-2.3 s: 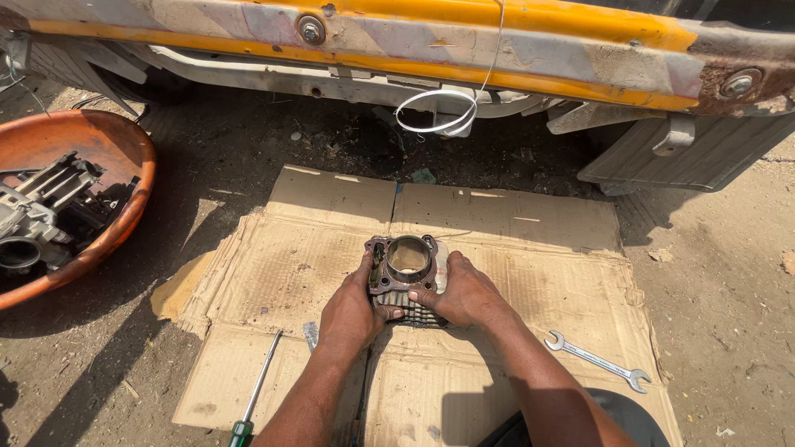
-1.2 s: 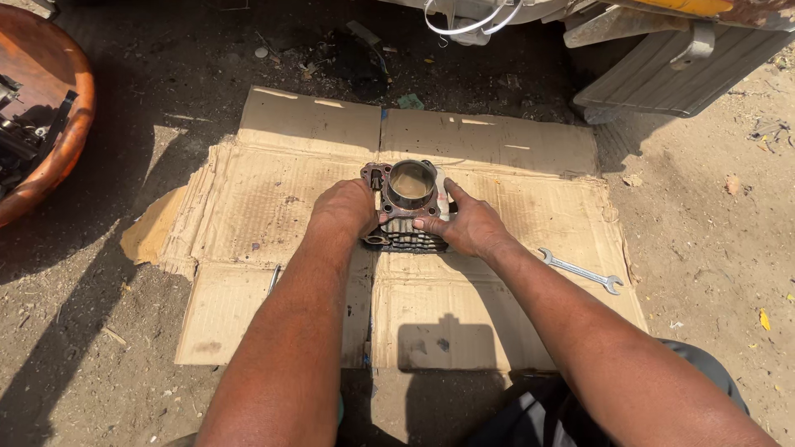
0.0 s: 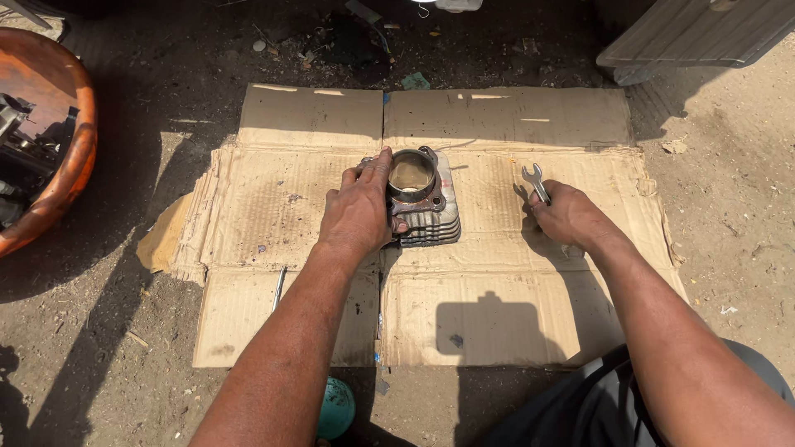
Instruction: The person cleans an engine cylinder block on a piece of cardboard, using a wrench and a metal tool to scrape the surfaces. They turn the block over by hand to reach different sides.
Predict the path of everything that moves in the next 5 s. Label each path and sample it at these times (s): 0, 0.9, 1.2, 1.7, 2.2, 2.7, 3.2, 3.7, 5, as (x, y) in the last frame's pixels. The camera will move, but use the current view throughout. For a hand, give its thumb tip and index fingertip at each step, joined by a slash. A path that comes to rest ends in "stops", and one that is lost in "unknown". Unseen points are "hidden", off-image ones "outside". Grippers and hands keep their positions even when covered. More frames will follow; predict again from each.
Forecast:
silver open-ended wrench: (548, 202) (464, 207) (458, 201) (444, 213) (460, 197) (457, 198) (466, 210) (460, 217) (494, 165)
left hand: (403, 236)/(383, 150) (397, 247)/(364, 159) stops
right hand: (535, 196)/(535, 201) (470, 217)/(467, 209) (459, 209)/(461, 209) (460, 216)/(472, 224) (455, 206)/(463, 215) (464, 193)/(476, 205) (475, 204)/(497, 209) (476, 211)/(497, 221) (476, 176)/(488, 184)

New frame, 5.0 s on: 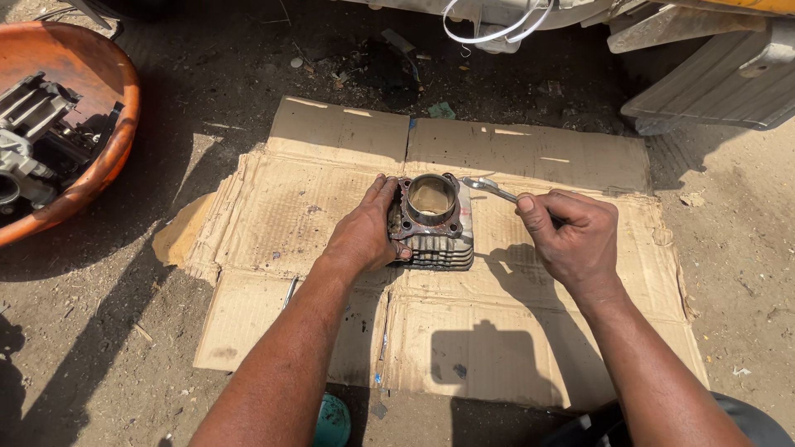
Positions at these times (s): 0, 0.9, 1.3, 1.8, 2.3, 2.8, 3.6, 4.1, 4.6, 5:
silver open-ended wrench: (511, 197) (500, 194) (478, 238) (467, 223) (461, 223) (501, 232) (468, 200) (543, 193) (472, 247) (468, 245)
right hand: (494, 208)/(505, 216) (482, 215)/(496, 219) (483, 232)/(506, 239) (461, 242)/(463, 232) (450, 239)/(451, 233) (494, 257)/(496, 258) (456, 223)/(465, 221) (515, 201)/(514, 194) (472, 253)/(464, 223) (478, 244)/(485, 192)

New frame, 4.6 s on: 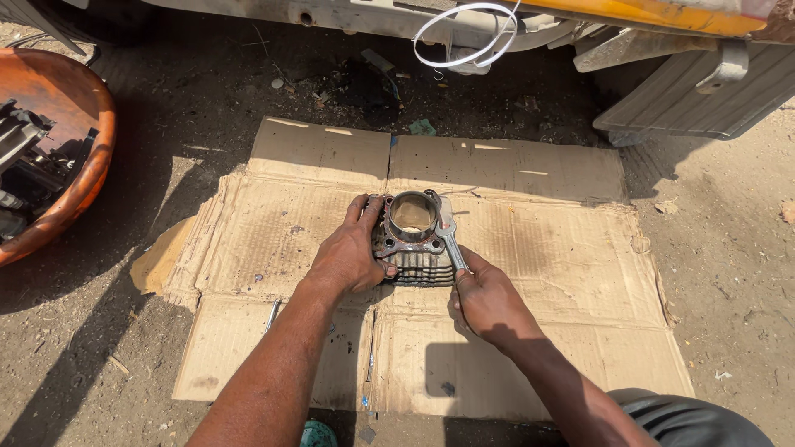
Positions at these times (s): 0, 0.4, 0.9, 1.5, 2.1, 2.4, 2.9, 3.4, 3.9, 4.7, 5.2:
silver open-ended wrench: (458, 261) (454, 259) (500, 199) (451, 235) (489, 195) (463, 219) (464, 223) (477, 216) (471, 228) hidden hidden
left hand: (395, 278)/(377, 195) (397, 292)/(370, 194) (405, 290)/(365, 217) (415, 289)/(358, 225) (418, 293)/(377, 208) (425, 287)/(376, 208) stops
right hand: (459, 267)/(450, 237) (464, 257)/(469, 207) (489, 243)/(504, 203) (465, 234)/(460, 194) (492, 227)/(500, 182) (472, 234)/(469, 200) (469, 253)/(466, 217) (482, 244)/(489, 202) (474, 245)/(473, 206) (581, 195)/(581, 157) (576, 226)/(575, 188)

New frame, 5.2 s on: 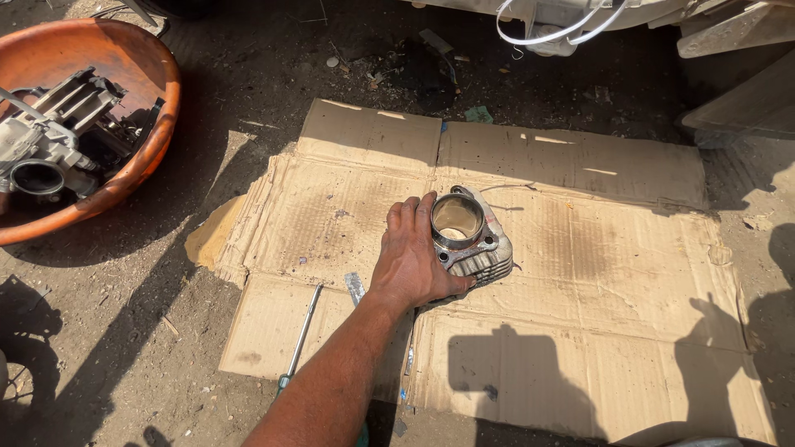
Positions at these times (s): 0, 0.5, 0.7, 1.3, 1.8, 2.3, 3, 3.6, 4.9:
silver open-ended wrench: hidden hidden hidden (545, 230) (560, 207) (541, 223) (517, 243) (521, 242) (535, 191)
left hand: (469, 289)/(427, 196) (473, 290)/(431, 196) (469, 290)/(427, 196) (474, 287)/(435, 194) (469, 286)/(429, 195) (467, 286)/(428, 193) (464, 284)/(425, 192) (463, 285)/(426, 194) (443, 285)/(434, 192)
right hand: (653, 238)/(654, 194) (629, 237)/(630, 193) (658, 217)/(664, 171) (556, 245)/(545, 213) (561, 236)/(567, 188) (658, 245)/(659, 229) (528, 245)/(518, 232) (540, 256)/(540, 250) (536, 232)/(538, 196)

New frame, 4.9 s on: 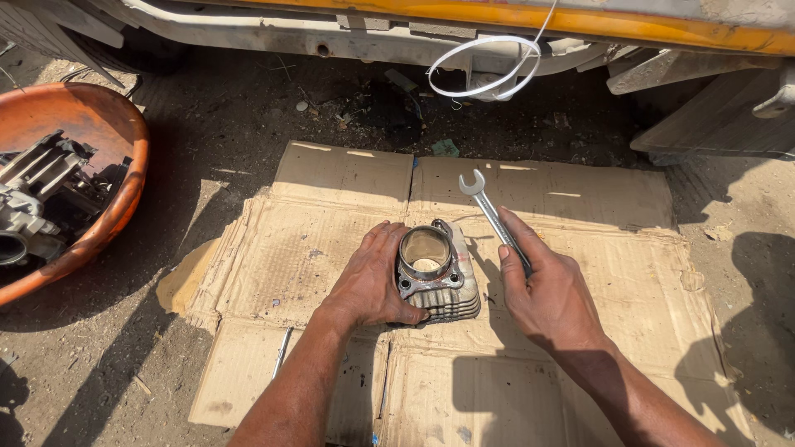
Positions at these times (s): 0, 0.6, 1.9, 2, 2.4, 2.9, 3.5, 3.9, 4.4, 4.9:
finned engine cylinder block: (435, 272) (432, 275) (432, 283) (426, 294) (425, 278) stops
silver open-ended wrench: (497, 225) (489, 239) (491, 231) (490, 239) (520, 226) (486, 275) (537, 236) (467, 270) (491, 223) (466, 254)
left hand: (416, 323)/(402, 229) (410, 329)/(407, 226) (448, 283)/(411, 228) (429, 297)/(412, 235) (438, 293)/(391, 214) (438, 290)/(411, 228) (439, 299)/(409, 228) (440, 298)/(414, 233) (437, 298)/(398, 216) (440, 297)/(401, 212)
right hand: (500, 265)/(501, 228) (496, 264)/(499, 239) (498, 251)/(488, 258) (500, 252)/(489, 261) (529, 241)/(520, 221) (500, 280)/(497, 273) (523, 262)/(551, 206) (485, 293)/(483, 259) (498, 259)/(495, 226) (481, 262)/(471, 237)

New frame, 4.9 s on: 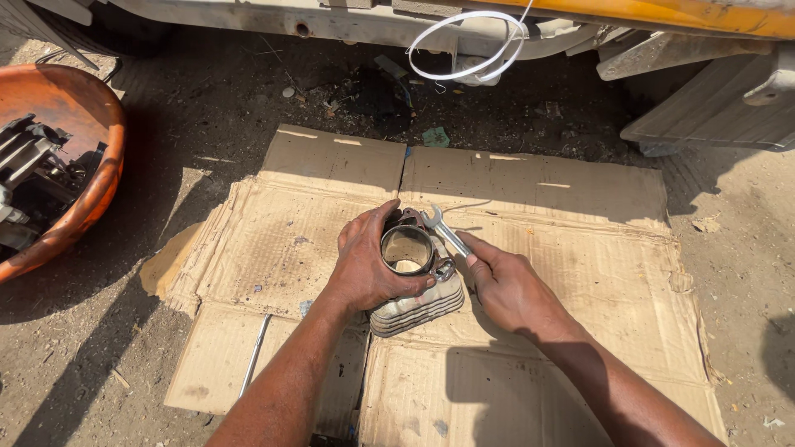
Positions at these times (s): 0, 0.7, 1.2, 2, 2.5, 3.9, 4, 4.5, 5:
silver open-ended wrench: (458, 246) (483, 283) (515, 236) (523, 228) (485, 254) (458, 268) (464, 262) (457, 254) (453, 265)
left hand: (431, 290)/(393, 203) (429, 290)/(395, 210) (430, 291)/(398, 214) (430, 291)/(400, 212) (430, 292)/(401, 210) (434, 301)/(402, 214) (433, 302)/(404, 214) (413, 313)/(408, 210) (411, 304)/(406, 211)
right hand: (473, 254)/(464, 229) (503, 294)/(493, 282) (520, 252)/(519, 247) (524, 238)/(517, 246) (499, 262)/(506, 261) (468, 291)/(466, 256) (473, 282)/(475, 258) (449, 291)/(458, 273) (445, 284)/(444, 269)

